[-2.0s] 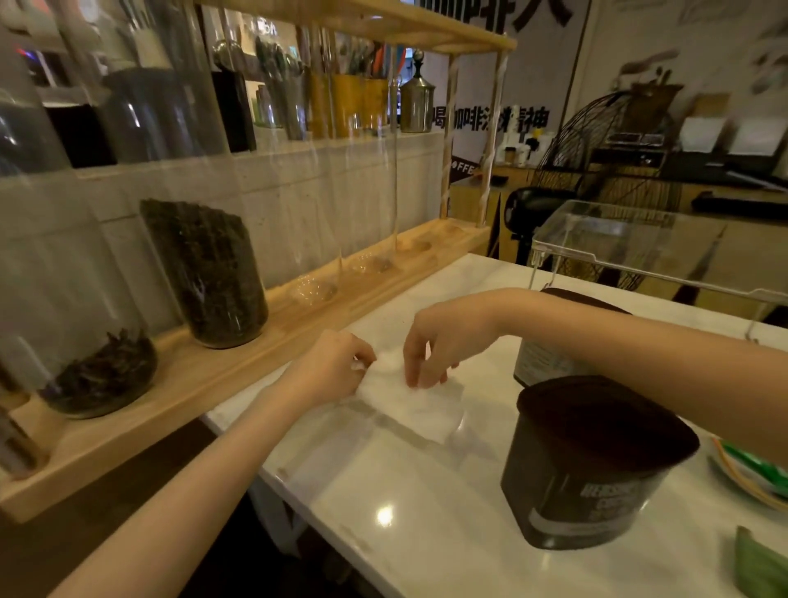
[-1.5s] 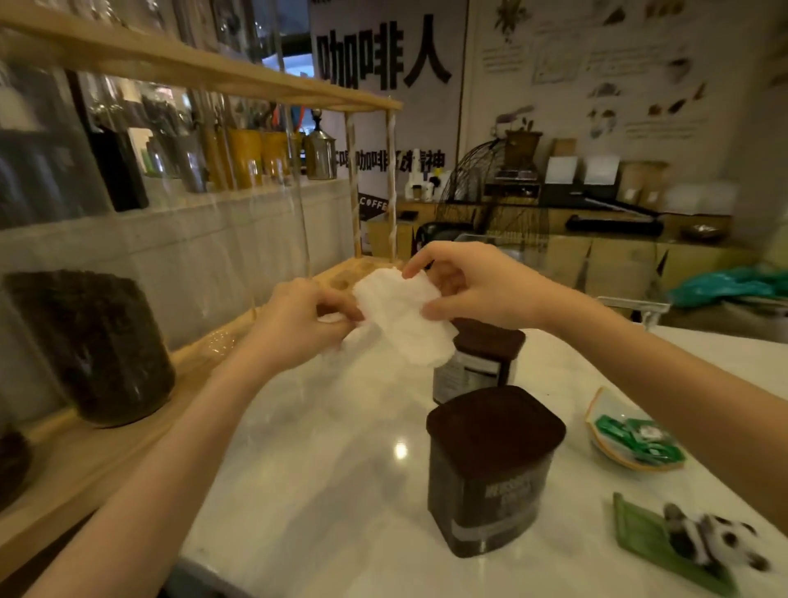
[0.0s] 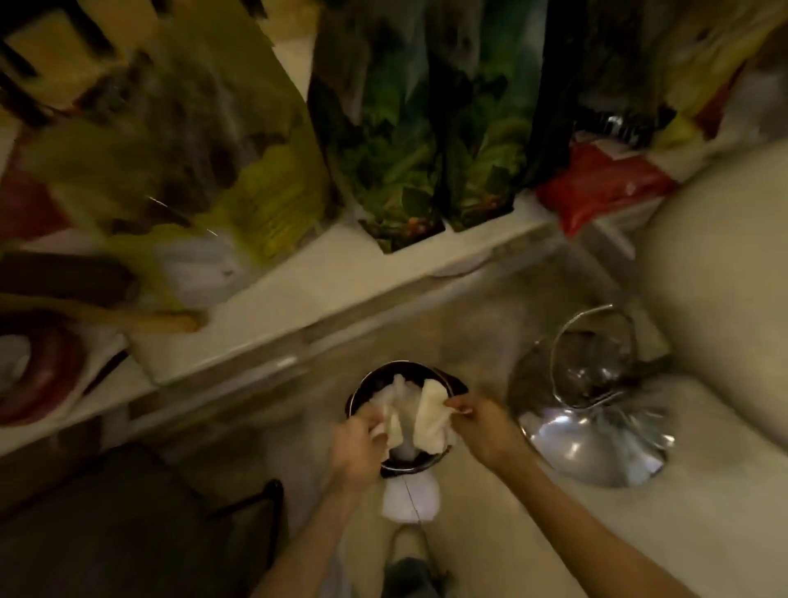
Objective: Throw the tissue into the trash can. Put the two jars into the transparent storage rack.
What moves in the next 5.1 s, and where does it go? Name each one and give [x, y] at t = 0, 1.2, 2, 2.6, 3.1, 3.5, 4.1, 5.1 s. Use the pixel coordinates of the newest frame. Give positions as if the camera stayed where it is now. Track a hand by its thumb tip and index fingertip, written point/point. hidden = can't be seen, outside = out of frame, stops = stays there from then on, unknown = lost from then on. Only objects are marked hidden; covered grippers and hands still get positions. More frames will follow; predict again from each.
white tissue: [426, 417] [404, 434] hidden hidden hidden hidden hidden hidden
left hand: [379, 433]/[384, 422] [380, 387]/[375, 364] unknown
right hand: [457, 417]/[445, 405] [414, 373]/[415, 363] unknown

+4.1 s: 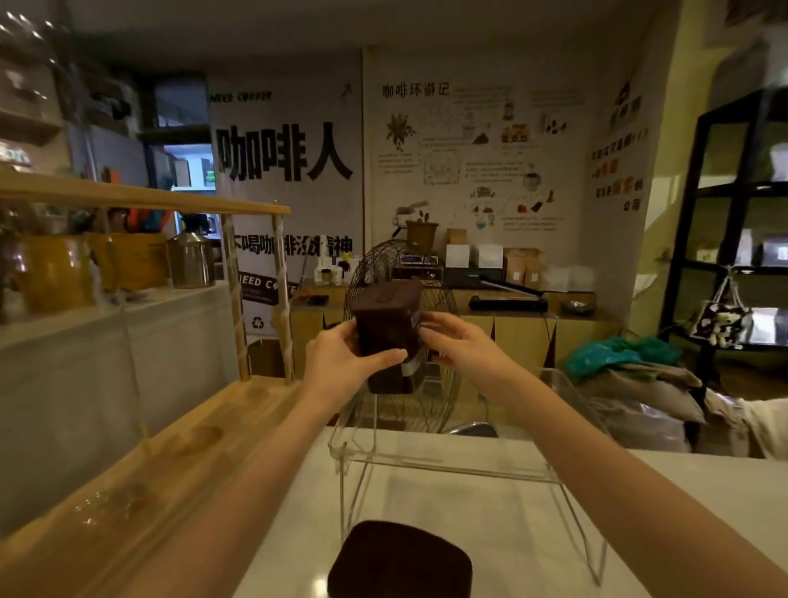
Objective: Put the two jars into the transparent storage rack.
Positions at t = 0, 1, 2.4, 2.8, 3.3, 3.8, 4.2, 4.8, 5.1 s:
brown cocoa jar: [389, 335] [385, 354] stops
brown cocoa jar: [400, 567] [400, 567] outside [412, 596] [462, 391] [450, 381] [442, 369] [444, 360] [444, 360]
left hand: [406, 354]/[379, 322] [401, 364]/[371, 337] outside outside/[404, 513] [485, 404]/[470, 362] [457, 380]/[454, 359] [450, 364]/[420, 341] [450, 352]/[427, 344] [450, 353]/[422, 345]
right hand: [419, 331]/[416, 313] [406, 372]/[409, 354] outside/[421, 592] outside/[429, 520] [466, 422]/[484, 342] [455, 404]/[470, 351] [455, 401]/[465, 380] [454, 411]/[454, 368] [455, 413]/[458, 369]

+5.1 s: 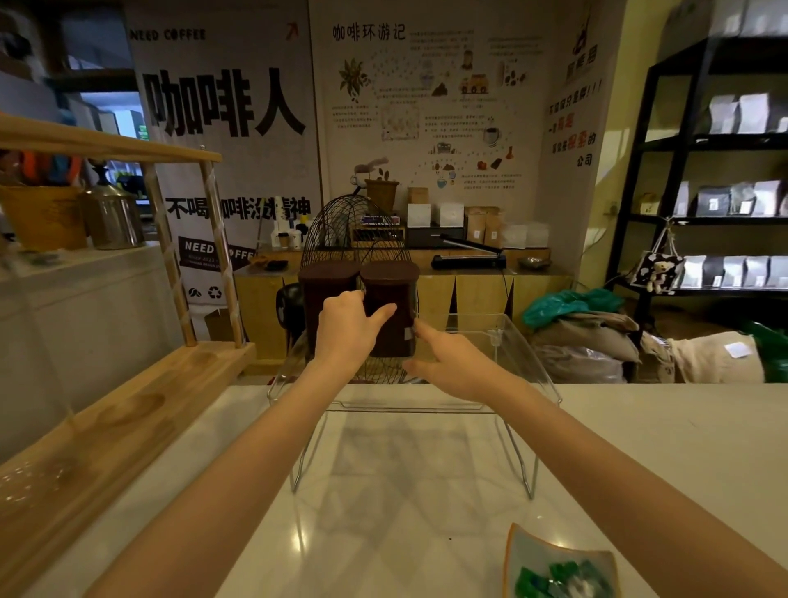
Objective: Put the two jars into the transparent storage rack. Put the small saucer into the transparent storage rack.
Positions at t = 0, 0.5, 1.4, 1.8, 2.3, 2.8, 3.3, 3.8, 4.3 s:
small orange-rimmed saucer with green candies: [560, 571] [560, 571] [541, 565] [554, 481] [507, 324] [481, 334] [482, 327] stops
left hand: [395, 300]/[368, 294] [485, 399]/[455, 336] outside [570, 538]/[573, 548] [509, 327]/[512, 347] [480, 330]/[478, 345] [475, 322]/[471, 337] [476, 316]/[458, 327] [574, 456]/[551, 384]
right hand: [400, 359]/[404, 316] [493, 419]/[479, 374] [603, 553]/[586, 560] [615, 457]/[590, 466] [543, 290]/[536, 297] [514, 304]/[500, 311] [510, 298]/[494, 317] [526, 314]/[518, 315] [651, 523]/[615, 443]

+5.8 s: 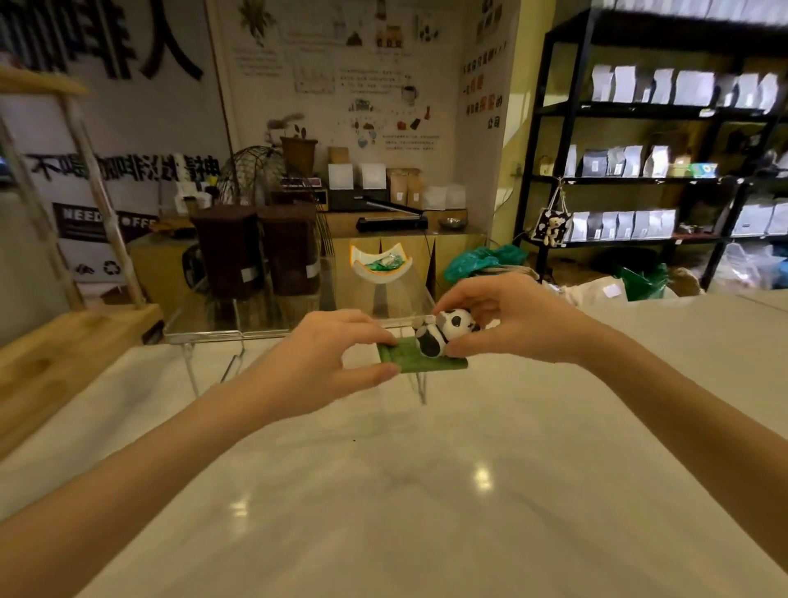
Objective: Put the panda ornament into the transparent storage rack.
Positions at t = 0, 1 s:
panda ornament on green base: [433, 340] [393, 275]
left hand: [405, 362]/[414, 327] [372, 289]/[373, 276]
right hand: [443, 350]/[427, 315] [398, 277]/[404, 246]

